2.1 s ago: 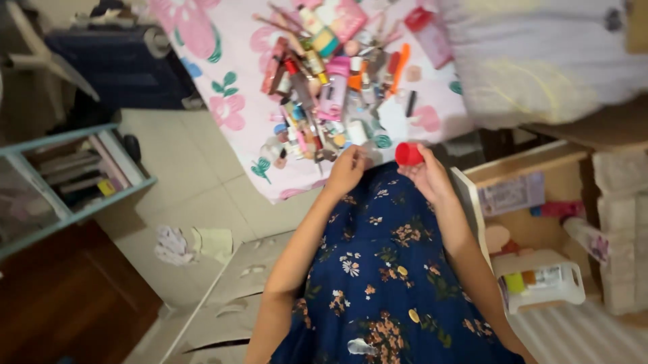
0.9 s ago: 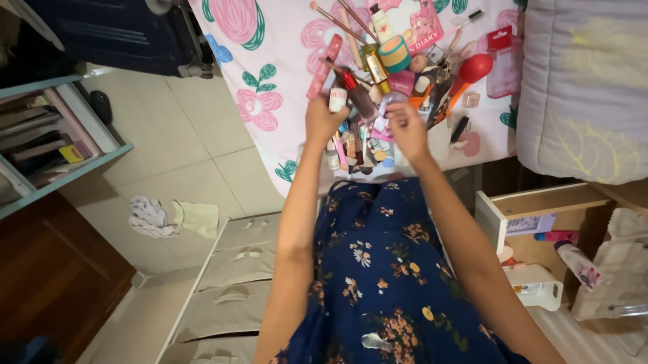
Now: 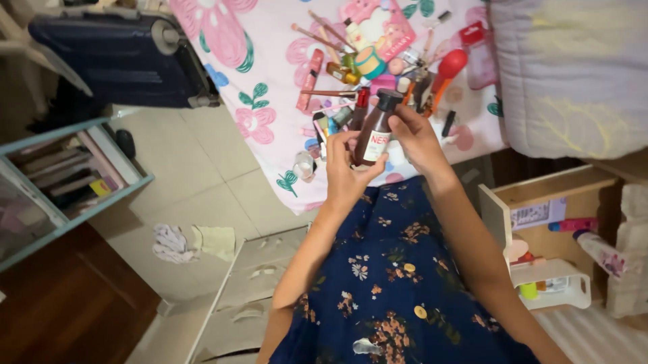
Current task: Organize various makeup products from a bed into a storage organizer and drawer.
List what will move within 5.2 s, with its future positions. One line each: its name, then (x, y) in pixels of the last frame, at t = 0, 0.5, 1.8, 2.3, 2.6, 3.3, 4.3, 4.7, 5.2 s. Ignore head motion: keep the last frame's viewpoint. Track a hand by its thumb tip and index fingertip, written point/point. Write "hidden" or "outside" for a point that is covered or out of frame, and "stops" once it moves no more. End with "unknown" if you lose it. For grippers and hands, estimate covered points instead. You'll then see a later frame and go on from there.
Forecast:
brown bottle with black cap: (376, 130) (467, 172) outside outside stops
amber bottle with white cap: (404, 90) (404, 90) (404, 90) (404, 90) (404, 90) (371, 72) (412, 133) (482, 208) (575, 269)
dark serum bottle with red cap: (359, 108) (359, 108) (359, 108) (359, 108) (359, 108) (359, 108) (330, 92) (328, 91) (327, 105)
left hand: (384, 156)/(357, 133) (490, 217)/(477, 182) outside (616, 212)/outside (436, 149)/(450, 124) (338, 137)/(327, 121) (335, 112)/(321, 100) (337, 102)/(320, 102) (338, 114)/(325, 103)
right hand: (391, 119)/(379, 105) (527, 190)/(506, 160) outside (631, 214)/outside (474, 139)/(473, 127) (366, 80)/(376, 58) (435, 126)/(428, 109) (507, 202)/(494, 174) (589, 259)/(581, 227)

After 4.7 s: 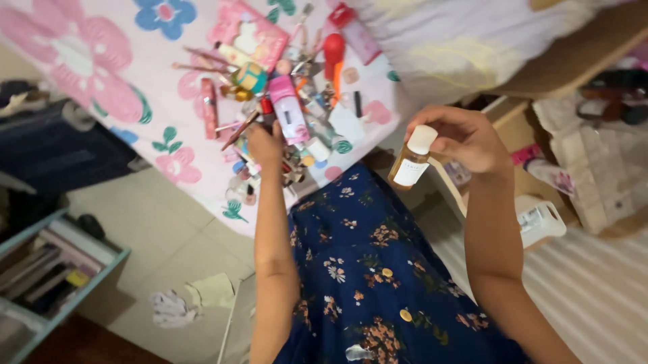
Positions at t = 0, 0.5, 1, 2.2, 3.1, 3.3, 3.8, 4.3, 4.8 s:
amber bottle with white cap: (412, 159) (476, 174) (576, 201) outside outside outside outside stops
dark serum bottle with red cap: (266, 114) (260, 125) (475, 122) (480, 132) (416, 90) (419, 84) (487, 77) outside outside
left hand: (278, 121)/(263, 127) (279, 130)/(264, 125) (486, 141)/(485, 134) (510, 154)/(490, 151) (444, 101)/(434, 99) (449, 95)/(440, 76) (520, 84)/(521, 60) outside outside
right hand: (435, 145)/(417, 126) (532, 170)/(515, 144) (641, 213)/(615, 196) outside outside outside (598, 63)/outside outside outside

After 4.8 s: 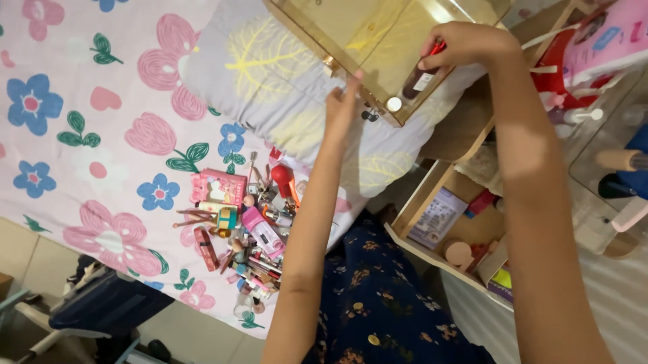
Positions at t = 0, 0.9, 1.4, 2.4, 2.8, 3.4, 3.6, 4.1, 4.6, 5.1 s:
dark serum bottle with red cap: (423, 71) (426, 92) outside stops
clear yellow organizer drawer: (390, 42) (383, 30) (430, 141) (539, 310) (549, 308) (554, 294) (567, 307) (598, 353) (605, 335) (579, 315)
cream tube with pink floral print: hidden hidden hidden hidden hidden hidden hidden hidden (532, 258) (546, 249)
left hand: (358, 76)/(343, 86) (338, 82)/(320, 64) (353, 210)/(334, 168) (445, 289)/(441, 264) (453, 296)/(455, 286) (471, 307)/(463, 284) (479, 315)/(443, 271) (478, 356)/(449, 292) (478, 345)/(451, 286) (476, 324)/(458, 274)
right hand: (421, 64)/(425, 57) (433, 69)/(441, 57) (421, 249)/(458, 219) outside/(515, 344) (537, 362)/(545, 343) (552, 344)/(550, 324) (557, 352)/(560, 332) (548, 292)/(543, 273) (502, 245)/(503, 240) (573, 343)/(536, 311)

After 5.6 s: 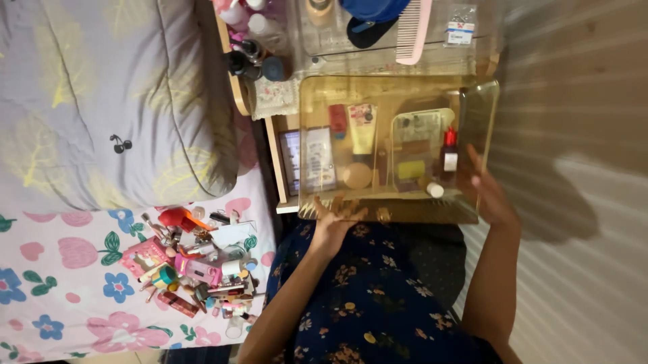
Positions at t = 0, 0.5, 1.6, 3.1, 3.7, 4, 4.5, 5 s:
amber bottle with white cap: (432, 188) (432, 188) (432, 188) (428, 93) (414, 59) (414, 59) (414, 59) (423, 106)
dark serum bottle with red cap: (450, 157) (450, 157) (435, 54) (450, 95) (438, 56) (438, 56) (453, 85) (448, 52)
clear yellow organizer drawer: (395, 149) (386, 135) (370, 99) (366, 91) (363, 56) (362, 59) (363, 79) (369, 89)
left hand: (338, 212)/(313, 193) (351, 204)/(358, 185) (333, 137)/(333, 135) (424, 100)/(436, 77) (406, 83)/(399, 48) (394, 86)/(392, 61) (389, 118)/(399, 106) (429, 89)/(430, 69)
right hand: (480, 173)/(472, 149) (472, 133)/(464, 118) (430, 71)/(437, 61) (433, 112)/(457, 79) (421, 74)/(446, 49) (420, 72)/(445, 52) (445, 90)/(459, 65) (438, 69)/(446, 42)

